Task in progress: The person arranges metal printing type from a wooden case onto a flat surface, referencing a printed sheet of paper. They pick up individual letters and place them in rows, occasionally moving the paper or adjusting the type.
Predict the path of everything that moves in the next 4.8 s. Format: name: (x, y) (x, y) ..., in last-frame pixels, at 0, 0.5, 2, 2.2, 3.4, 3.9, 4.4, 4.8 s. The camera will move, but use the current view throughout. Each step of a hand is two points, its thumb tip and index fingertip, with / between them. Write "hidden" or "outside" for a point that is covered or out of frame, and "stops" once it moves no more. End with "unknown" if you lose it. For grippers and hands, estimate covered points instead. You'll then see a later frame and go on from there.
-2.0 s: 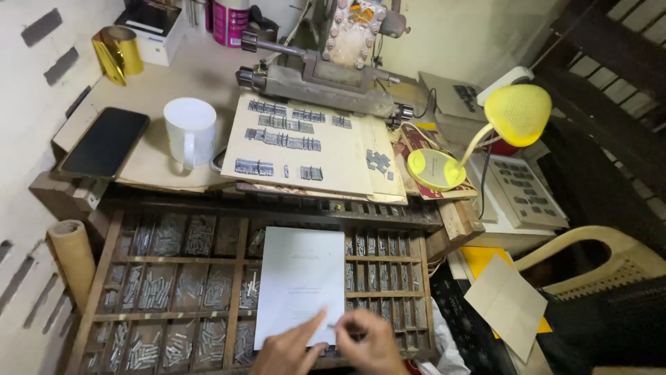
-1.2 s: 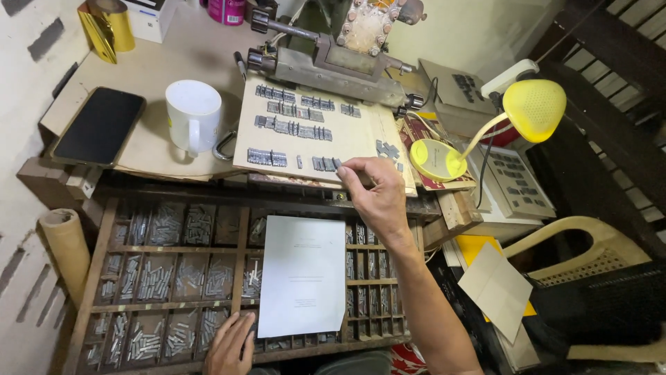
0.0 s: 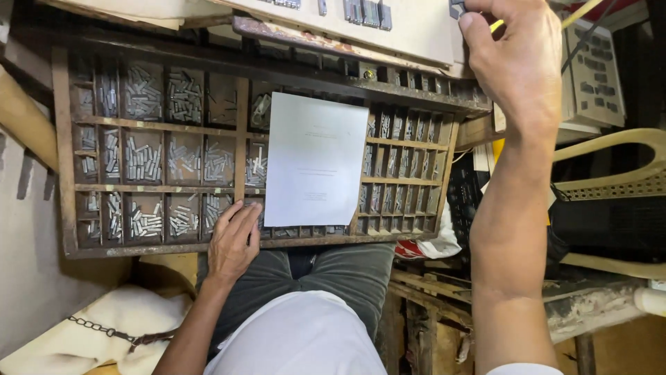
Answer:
left hand: (254, 221)/(260, 205) (254, 221)/(260, 204) (250, 220)/(258, 203) (244, 227)/(252, 211) (104, 216)/(102, 213) unknown
right hand: (470, 16)/(462, 4) (479, 11)/outside (413, 119)/(412, 113) (354, 206)/(352, 203) (350, 234)/(345, 235) (346, 237)/(346, 234) (350, 237)/(350, 234) (327, 233)/(322, 227)

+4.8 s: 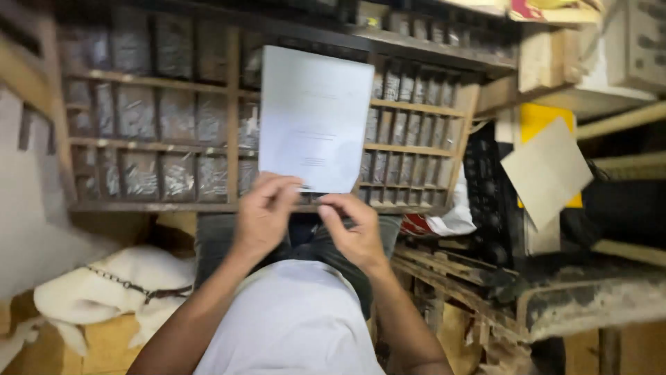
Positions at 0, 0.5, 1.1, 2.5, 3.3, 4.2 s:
small stack of metal type: (306, 190) (315, 200) hidden hidden hidden (332, 174)
left hand: (291, 184)/(298, 179) (306, 195)/(313, 191) (295, 212)/(314, 196) (301, 200)/(310, 188) (307, 201)/(313, 188) (324, 181)/(331, 165)
right hand: (322, 206)/(318, 200) (324, 201)/(320, 195) (361, 175)/(355, 171) (443, 106)/(437, 109) (456, 110)/(451, 93) (350, 178)/(348, 173)

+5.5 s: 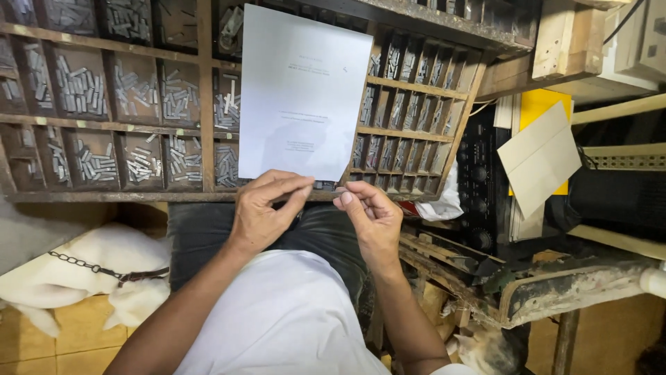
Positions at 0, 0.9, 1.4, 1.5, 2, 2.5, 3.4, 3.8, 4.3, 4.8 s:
small stack of metal type: hidden (322, 215) (324, 206) (324, 205) (323, 204) (320, 204) (328, 199) (326, 201) (323, 203) (331, 207)
small metal type piece: hidden hidden hidden hidden hidden hidden hidden hidden (381, 185) (334, 206)
left hand: (307, 187)/(312, 177) (320, 216)/(329, 202) (318, 205)/(329, 198) (320, 208)/(333, 200) (314, 205)/(326, 192) (313, 206)/(326, 189) (322, 205)/(327, 193) (321, 206)/(331, 199) (322, 205)/(329, 188) (319, 214)/(331, 196)
right hand: (346, 195)/(348, 182) (328, 217)/(326, 208) (330, 212)/(328, 201) (326, 211)/(328, 201) (329, 206)/(327, 202) (324, 207)/(323, 205) (342, 209)/(331, 191) (416, 165)/(413, 153) (375, 179)/(380, 176) (341, 211)/(338, 196)

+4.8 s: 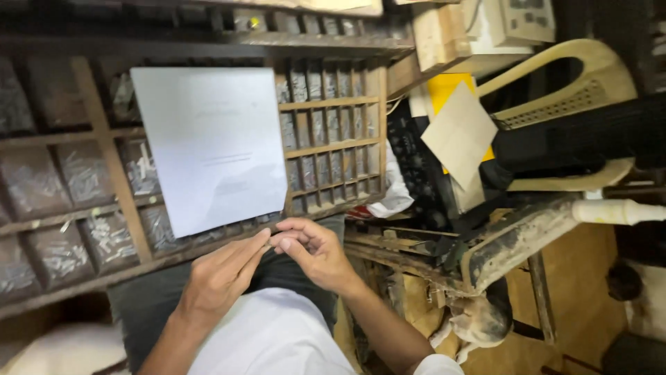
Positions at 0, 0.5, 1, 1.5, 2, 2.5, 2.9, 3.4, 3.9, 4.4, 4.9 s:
small stack of metal type: (271, 242) (260, 243) (249, 245) (256, 246) (276, 248) hidden hidden hidden hidden (251, 248) (256, 249)
small metal type piece: hidden hidden (334, 171) (304, 217) hidden hidden hidden hidden hidden hidden hidden
small metal type piece: hidden hidden hidden hidden hidden hidden hidden (326, 192) (289, 220) (288, 233) (291, 234)
left hand: (261, 252)/(265, 232) (255, 248)/(257, 244) (252, 249)/(246, 225) (256, 247)/(260, 238) (268, 256)/(272, 240) (256, 251)/(267, 245) (259, 248)/(264, 239) (256, 241)/(262, 233) (253, 238)/(255, 231) (256, 249)/(247, 223) (256, 250)/(258, 238)
right hand: (282, 242)/(277, 227) (376, 135)/(372, 127) (333, 167)/(333, 164) (308, 220)/(307, 210) (282, 250)/(276, 249) (329, 191)/(329, 183) (338, 173)/(339, 170) (325, 186)/(330, 177) (296, 221)/(295, 212) (296, 233)/(294, 224) (300, 236)/(299, 225)

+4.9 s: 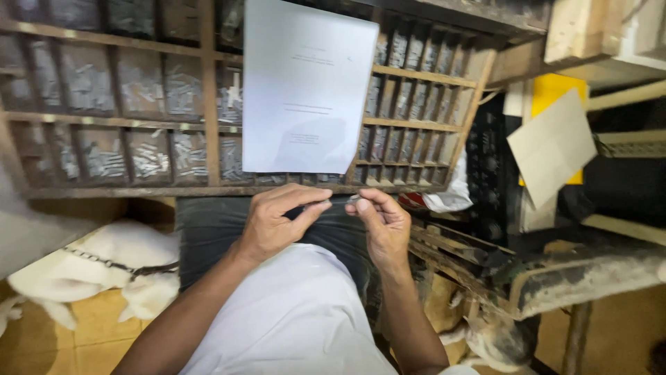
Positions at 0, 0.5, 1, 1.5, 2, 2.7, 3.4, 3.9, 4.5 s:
small stack of metal type: (327, 201) (342, 207) hidden hidden hidden (331, 203) (323, 198) (318, 194) (320, 201)
small metal type piece: (354, 198) (345, 208) hidden hidden hidden hidden hidden hidden hidden
small metal type piece: hidden hidden hidden (365, 148) (347, 193) (352, 197) hidden hidden hidden
left hand: (326, 203)/(332, 191) (336, 211)/(347, 203) (324, 209)/(338, 202) (327, 202)/(332, 200) (322, 201)/(333, 194) (330, 204)/(340, 191) (325, 211)/(333, 195) (321, 197)/(320, 178) (324, 203)/(325, 183)
right hand: (362, 203)/(364, 191) (347, 207)/(344, 203) (386, 168)/(386, 159) (371, 149)/(372, 147) (354, 195)/(353, 185) (358, 198)/(359, 189) (353, 186)/(347, 190) (457, 109)/(460, 103) (457, 113)/(458, 108)

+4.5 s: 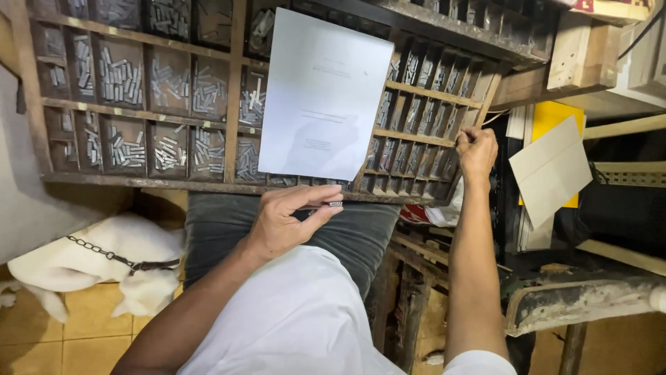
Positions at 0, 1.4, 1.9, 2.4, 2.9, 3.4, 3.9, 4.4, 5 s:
small stack of metal type: (334, 204) (343, 197) (362, 201) (346, 192) (330, 183) (315, 174) (341, 183) (354, 178) (371, 172)
small metal type piece: hidden (428, 159) (406, 193) hidden hidden hidden hidden hidden hidden
small metal type piece: hidden hidden hidden hidden hidden hidden (469, 89) (469, 88) (402, 155)
left hand: (338, 206)/(341, 188) (342, 200)/(349, 195) (357, 203)/(370, 193) (359, 208)/(378, 195) (316, 196)/(322, 183) (319, 183)/(316, 157) (338, 189)/(340, 177) (345, 191)/(350, 180) (368, 175)/(381, 161)
right hand: (462, 134)/(464, 129) (433, 159)/(438, 152) (415, 197)/(415, 189) (370, 207)/(370, 207) (480, 103)/(471, 73) (475, 85)/(469, 87) (477, 88)/(477, 85) (473, 86)/(476, 83) (411, 157)/(411, 150)

